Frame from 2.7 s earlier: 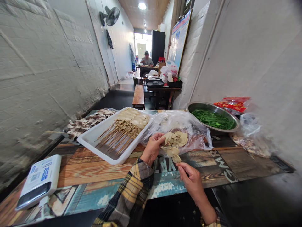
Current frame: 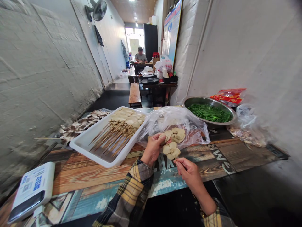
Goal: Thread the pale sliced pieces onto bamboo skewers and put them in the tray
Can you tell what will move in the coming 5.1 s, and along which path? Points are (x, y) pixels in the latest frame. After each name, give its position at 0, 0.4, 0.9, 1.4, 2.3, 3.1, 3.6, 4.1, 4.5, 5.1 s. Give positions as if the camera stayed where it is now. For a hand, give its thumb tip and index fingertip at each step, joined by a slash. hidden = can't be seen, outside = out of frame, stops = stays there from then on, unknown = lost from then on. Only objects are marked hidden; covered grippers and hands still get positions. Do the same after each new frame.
bamboo skewers threaded with pale slices: (173, 154) (173, 153) (174, 153) (172, 154) (176, 149) (175, 147) (173, 148) (170, 148) (171, 148) (173, 149)
pale round slice: (166, 137) (166, 137) (168, 138) (167, 140) (170, 143) (171, 141) (168, 143) hidden hidden hidden
left hand: (167, 136)/(167, 136) (167, 136)/(167, 137) (170, 138)/(169, 141) (170, 141)/(166, 140) (174, 143)/(175, 138) (174, 143)/(173, 137) (168, 135)/(171, 133) (167, 135)/(169, 134) (168, 136)/(170, 134) (171, 137)/(173, 136)

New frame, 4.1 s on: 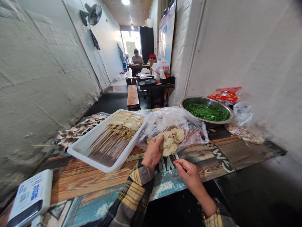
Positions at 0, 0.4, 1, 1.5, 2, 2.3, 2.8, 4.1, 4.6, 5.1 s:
bamboo skewers threaded with pale slices: (170, 149) (170, 149) (173, 151) (178, 149) (180, 149) (184, 148) (184, 148) (175, 153) (172, 156) (170, 156)
pale oval slice: hidden hidden hidden hidden hidden (160, 140) (159, 140) (159, 134) (157, 134) (157, 134)
left hand: (166, 136)/(168, 135) (167, 137)/(169, 136) (170, 139)/(172, 138) (176, 143)/(176, 138) (179, 148)/(177, 138) (158, 134)/(158, 133) (156, 142)/(157, 140) (159, 135)/(157, 133) (155, 134)/(155, 132) (155, 134)/(154, 132)
right hand: (176, 163)/(173, 166) (177, 162)/(173, 165) (178, 162)/(174, 165) (181, 159)/(177, 162) (181, 158)/(178, 159) (186, 158)/(182, 157) (186, 158)/(182, 158) (181, 163)/(177, 165) (179, 166)/(175, 168) (178, 167)/(174, 168)

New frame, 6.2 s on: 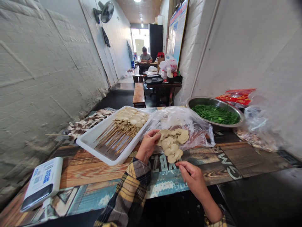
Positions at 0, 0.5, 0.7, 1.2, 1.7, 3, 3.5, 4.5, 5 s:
bamboo skewers threaded with pale slices: (173, 153) (173, 155) (173, 155) (173, 154) (174, 153) (174, 153) (173, 153) (180, 147) (178, 148)
pale oval slice: (164, 134) (163, 134) (162, 135) (164, 135) (166, 135) (167, 140) (166, 142) (175, 142) (173, 138)
left hand: (162, 134)/(161, 133) (161, 133)/(159, 133) (161, 134)/(160, 134) (162, 134)/(161, 134) (163, 135)/(163, 134) (163, 133)/(164, 133) (165, 135)/(166, 136) (174, 139)/(174, 140) (172, 136)/(175, 137)
right hand: (180, 166)/(175, 167) (180, 167)/(175, 167) (180, 167)/(175, 168) (180, 166)/(175, 167) (180, 165)/(176, 168) (180, 165)/(177, 168) (179, 166)/(176, 169) (184, 158)/(179, 160) (182, 158)/(177, 160)

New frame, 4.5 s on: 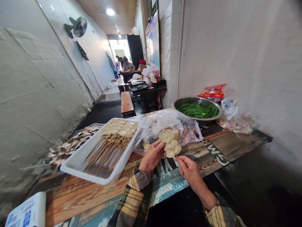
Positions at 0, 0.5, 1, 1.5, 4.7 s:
bamboo skewers threaded with pale slices: (172, 149) (170, 150) (167, 153) (164, 156) (113, 138)
pale oval slice: (167, 145) (164, 142) (160, 142) (155, 145) hidden
left hand: (165, 143)/(166, 143) (163, 141)/(166, 140) (159, 140)/(161, 138) (150, 140)/(153, 143) (152, 139)/(157, 140)
right hand: (178, 159)/(174, 162) (175, 160)/(172, 162) (174, 163)/(170, 164) (172, 170)/(171, 172) (116, 126)/(113, 123)

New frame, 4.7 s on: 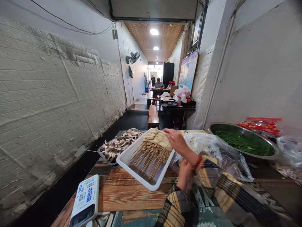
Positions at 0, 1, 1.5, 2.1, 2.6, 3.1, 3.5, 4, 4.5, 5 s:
single bamboo skewer: hidden hidden hidden hidden hidden (237, 179) (220, 179) (217, 179) (288, 197) (242, 183)
left hand: (193, 156)/(196, 158) (197, 155)/(195, 154) (197, 157)/(193, 156) (194, 154)/(192, 154) (194, 156)/(192, 158) (198, 158)/(196, 159) (207, 168)/(208, 170) (210, 176)/(209, 181) (187, 153)/(187, 160) (198, 157)/(195, 163)
right hand: (166, 134)/(162, 131) (240, 189)/(237, 195) (246, 171)/(238, 165) (252, 177)/(244, 169) (258, 191)/(249, 185) (236, 182)/(228, 177) (217, 177)/(218, 184) (217, 181)/(218, 188) (242, 183)/(244, 188) (233, 178)/(227, 169)

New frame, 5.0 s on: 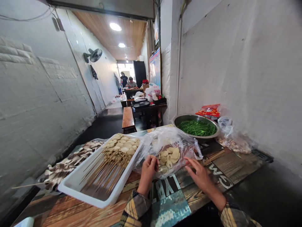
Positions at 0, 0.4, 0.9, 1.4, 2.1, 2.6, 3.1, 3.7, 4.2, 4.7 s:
single bamboo skewer: (194, 168) (194, 159) (193, 163) (186, 158) (185, 161) (171, 153) (173, 160) (178, 163) (177, 187) (178, 189)
pale round slice: hidden hidden hidden (176, 156) (175, 155) (164, 161) (164, 164) (160, 157) stops
left hand: (157, 157)/(157, 163) (165, 163)/(163, 168) (156, 157)/(156, 159) (157, 157)/(157, 160) (158, 158)/(158, 160) (157, 158)/(163, 156) (162, 162)/(163, 163) (158, 160)/(157, 157) (159, 161)/(156, 159) (160, 161)/(158, 158)
right hand: (188, 166)/(185, 159) (193, 154)/(188, 154) (185, 154)/(183, 157) (180, 150)/(178, 151) (176, 148)/(177, 150) (163, 154)/(164, 157) (166, 154)/(162, 153) (175, 162)/(170, 163) (169, 176)/(164, 172) (170, 176)/(166, 174)

